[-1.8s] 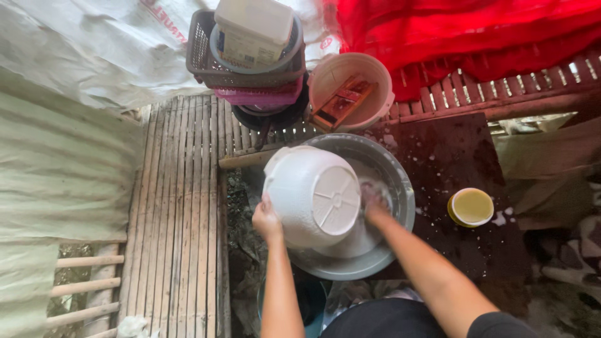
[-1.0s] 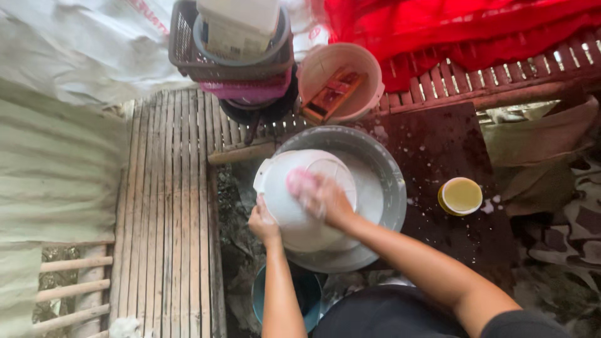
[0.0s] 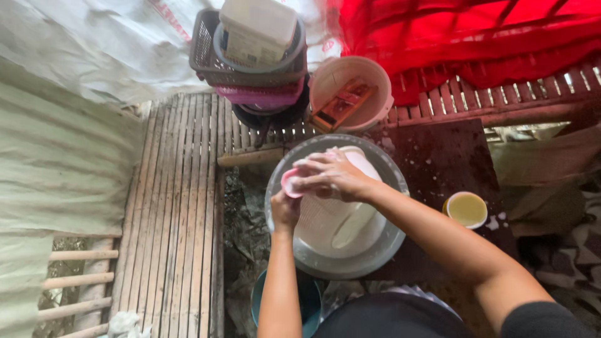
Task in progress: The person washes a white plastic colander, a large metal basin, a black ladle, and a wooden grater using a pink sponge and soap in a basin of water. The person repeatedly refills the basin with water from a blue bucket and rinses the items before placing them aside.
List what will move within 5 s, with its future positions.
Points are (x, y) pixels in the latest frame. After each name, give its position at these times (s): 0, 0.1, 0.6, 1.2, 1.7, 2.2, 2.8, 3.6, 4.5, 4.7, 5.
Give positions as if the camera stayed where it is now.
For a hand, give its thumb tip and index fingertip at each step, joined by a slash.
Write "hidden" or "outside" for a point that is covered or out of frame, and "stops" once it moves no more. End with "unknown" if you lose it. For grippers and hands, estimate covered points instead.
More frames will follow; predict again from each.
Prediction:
white plastic colander: (332, 203) (332, 204) (326, 206) (321, 192) (321, 183) (331, 182) (335, 184) (341, 197) (341, 203) stops
pink scrub brush: (293, 182) (301, 162) (340, 143) (342, 150) (345, 156) (301, 168) (311, 188) (344, 142) (335, 155) (335, 165) (347, 153)
left hand: (302, 188)/(298, 187) (298, 186)/(296, 191) (304, 193)/(301, 170) (276, 194)/(279, 180) (290, 172)/(294, 180) (294, 191)/(295, 195) (325, 201)/(321, 197) (323, 209)/(319, 214) (338, 189)/(332, 184) (338, 197)/(331, 188) (335, 213)/(328, 210)
right hand: (318, 185)/(302, 177) (322, 179)/(309, 168) (341, 160)/(341, 138) (358, 210)/(366, 190) (340, 171)/(338, 162) (312, 184)/(313, 171) (318, 204)/(311, 190) (346, 160)/(344, 151) (341, 172)/(345, 155) (340, 188)/(338, 176) (350, 167)/(350, 155)

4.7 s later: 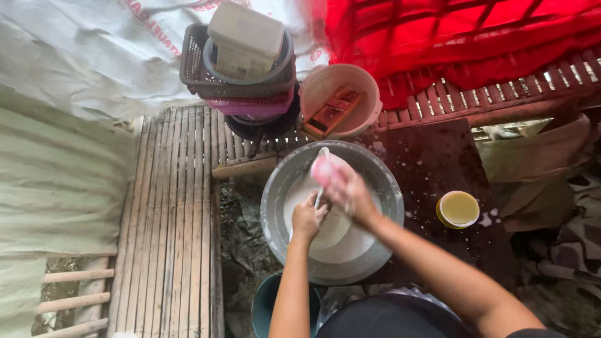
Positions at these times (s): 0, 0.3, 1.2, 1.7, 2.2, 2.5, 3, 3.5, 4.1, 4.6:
white plastic colander: (332, 208) (333, 206) (324, 200) (328, 204) (321, 200) (326, 204) (308, 209) (316, 207) stops
pink scrub brush: (326, 171) (337, 158) (338, 148) (342, 152) (333, 150) (321, 162) (368, 204) (314, 202) (338, 187) (344, 186)
left hand: (330, 202)/(323, 194) (328, 217)/(321, 215) (301, 218)/(302, 217) (292, 204)/(294, 206) (278, 193)/(288, 201) (313, 181)/(310, 188) (265, 214)/(269, 217) (270, 207)/(278, 210) (271, 211)/(278, 213) (271, 206)/(278, 207)
right hand: (332, 193)/(329, 181) (341, 172)/(340, 160) (339, 160)/(340, 150) (342, 162)/(337, 154) (335, 164)/(336, 153) (329, 183)/(330, 164) (359, 217)/(363, 194) (319, 215)/(314, 199) (340, 200)/(333, 184) (340, 193)/(342, 184)

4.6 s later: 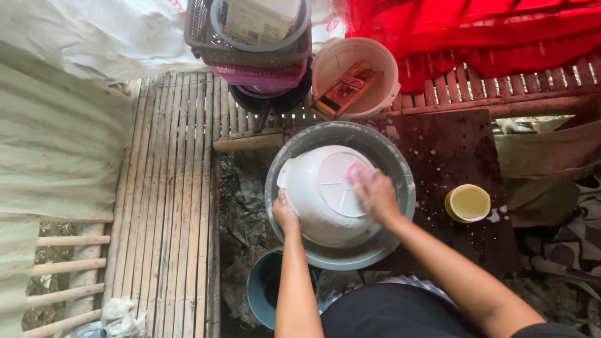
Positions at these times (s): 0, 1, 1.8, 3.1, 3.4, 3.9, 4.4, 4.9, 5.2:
white plastic colander: (329, 196) (348, 192) (345, 189) (337, 187) (334, 191) (338, 190) (349, 197) (342, 191) (313, 173)
pink scrub brush: (359, 175) (360, 183) (348, 169) (331, 201) (320, 201) (333, 177) (308, 183) (340, 140) (368, 176)
left hand: (280, 190)/(286, 192) (314, 208)/(293, 197) (305, 208)/(293, 191) (297, 209)/(279, 186) (295, 208)/(279, 186) (296, 211)/(282, 187) (302, 207)/(293, 188) (305, 205)/(296, 178) (308, 201)/(312, 177)
right hand: (354, 182)/(357, 173) (361, 201)/(360, 178) (336, 174)/(342, 167) (339, 212)/(332, 198) (327, 207)/(322, 194) (328, 185)/(328, 176) (310, 202)/(303, 180) (324, 152)/(333, 136) (365, 191)/(378, 160)

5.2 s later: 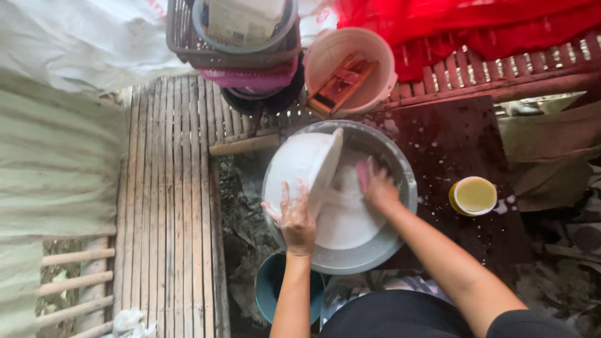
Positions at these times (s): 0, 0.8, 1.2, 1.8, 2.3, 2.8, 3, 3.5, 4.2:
white plastic colander: (304, 178) (331, 184) (323, 190) (334, 184) (331, 176) (323, 171) (324, 175) (319, 163) (320, 169)
pink scrub brush: (364, 174) (416, 179) (421, 183) (434, 184) (427, 191) (420, 189) (434, 181) (432, 185) (424, 169)
left hand: (301, 208)/(304, 183) (328, 218)/(318, 211) (296, 201)/(298, 187) (265, 199)/(283, 186) (276, 199)/(285, 188) (273, 198)/(282, 189) (271, 201)/(278, 192) (278, 199)/(282, 188) (273, 202)/(284, 195)
right hand: (362, 189)/(374, 156) (380, 179)/(411, 155) (387, 173)/(389, 158) (399, 179)/(394, 158) (392, 185)/(398, 158) (386, 179)/(384, 175) (398, 172)/(397, 170) (394, 174)/(403, 163) (401, 167)/(418, 150)

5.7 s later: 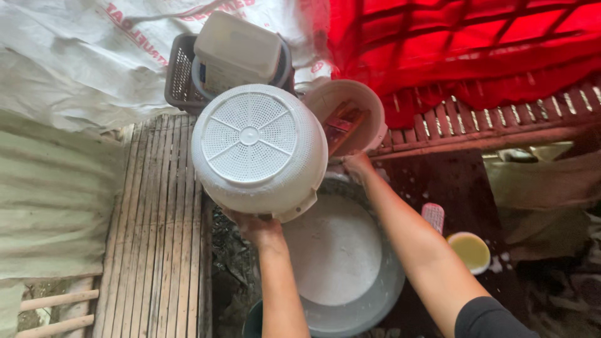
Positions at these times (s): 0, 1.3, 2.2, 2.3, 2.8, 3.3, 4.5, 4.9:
white plastic colander: (259, 152) (314, 100) (333, 114) (333, 116) (344, 116) (347, 108) stops
wooden grater: (342, 128) (399, 137) (373, 131) (370, 134) (363, 148) (346, 132) (346, 126) (346, 126)
yellow sponge: (469, 253) (469, 253) (469, 253) (469, 253) (469, 253) (469, 253) (475, 247) (487, 236)
large gray basin: (324, 255) (324, 255) (324, 255) (324, 255) (324, 255) (324, 255) (334, 248) (340, 242)
left hand: (227, 210)/(222, 202) (343, 139)/(337, 140) (325, 152)/(321, 140) (321, 140)/(307, 134) (321, 148)/(305, 145) (309, 183)/(306, 175) (390, 306)/(391, 268) (417, 287)/(405, 248)
right hand: (340, 158)/(341, 160) (409, 177)/(406, 175) (385, 167)/(381, 161) (380, 168)/(376, 164) (374, 176)/(371, 173) (355, 158)/(354, 158) (476, 241)/(484, 235) (483, 236)/(481, 225)

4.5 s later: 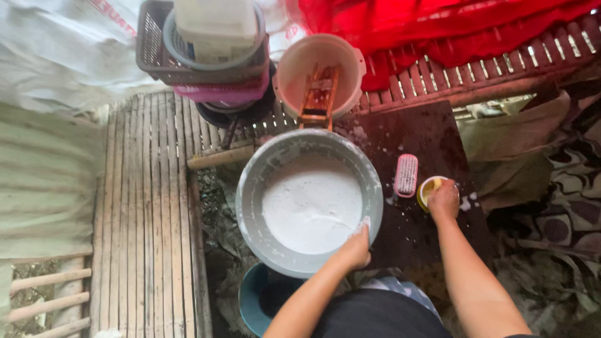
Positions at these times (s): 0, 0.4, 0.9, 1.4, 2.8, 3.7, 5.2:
yellow sponge: (434, 189) (440, 174) (344, 185) (286, 206) (231, 204) (249, 226) (248, 243)
large gray basin: (310, 203) (315, 198) (315, 196) (322, 196) (314, 193) (313, 192) (312, 188)
left hand: (364, 250)/(363, 218) (387, 231)/(375, 199) (283, 210)/(281, 198) (250, 217)/(253, 212) (229, 228)/(253, 208) (245, 208)/(254, 203) (251, 209)/(256, 211)
right hand: (436, 187)/(443, 181) (440, 179)/(439, 170) (338, 197)/(335, 184) (295, 202)/(297, 199) (248, 204)/(252, 201) (265, 229)/(268, 223) (263, 244)/(269, 229)

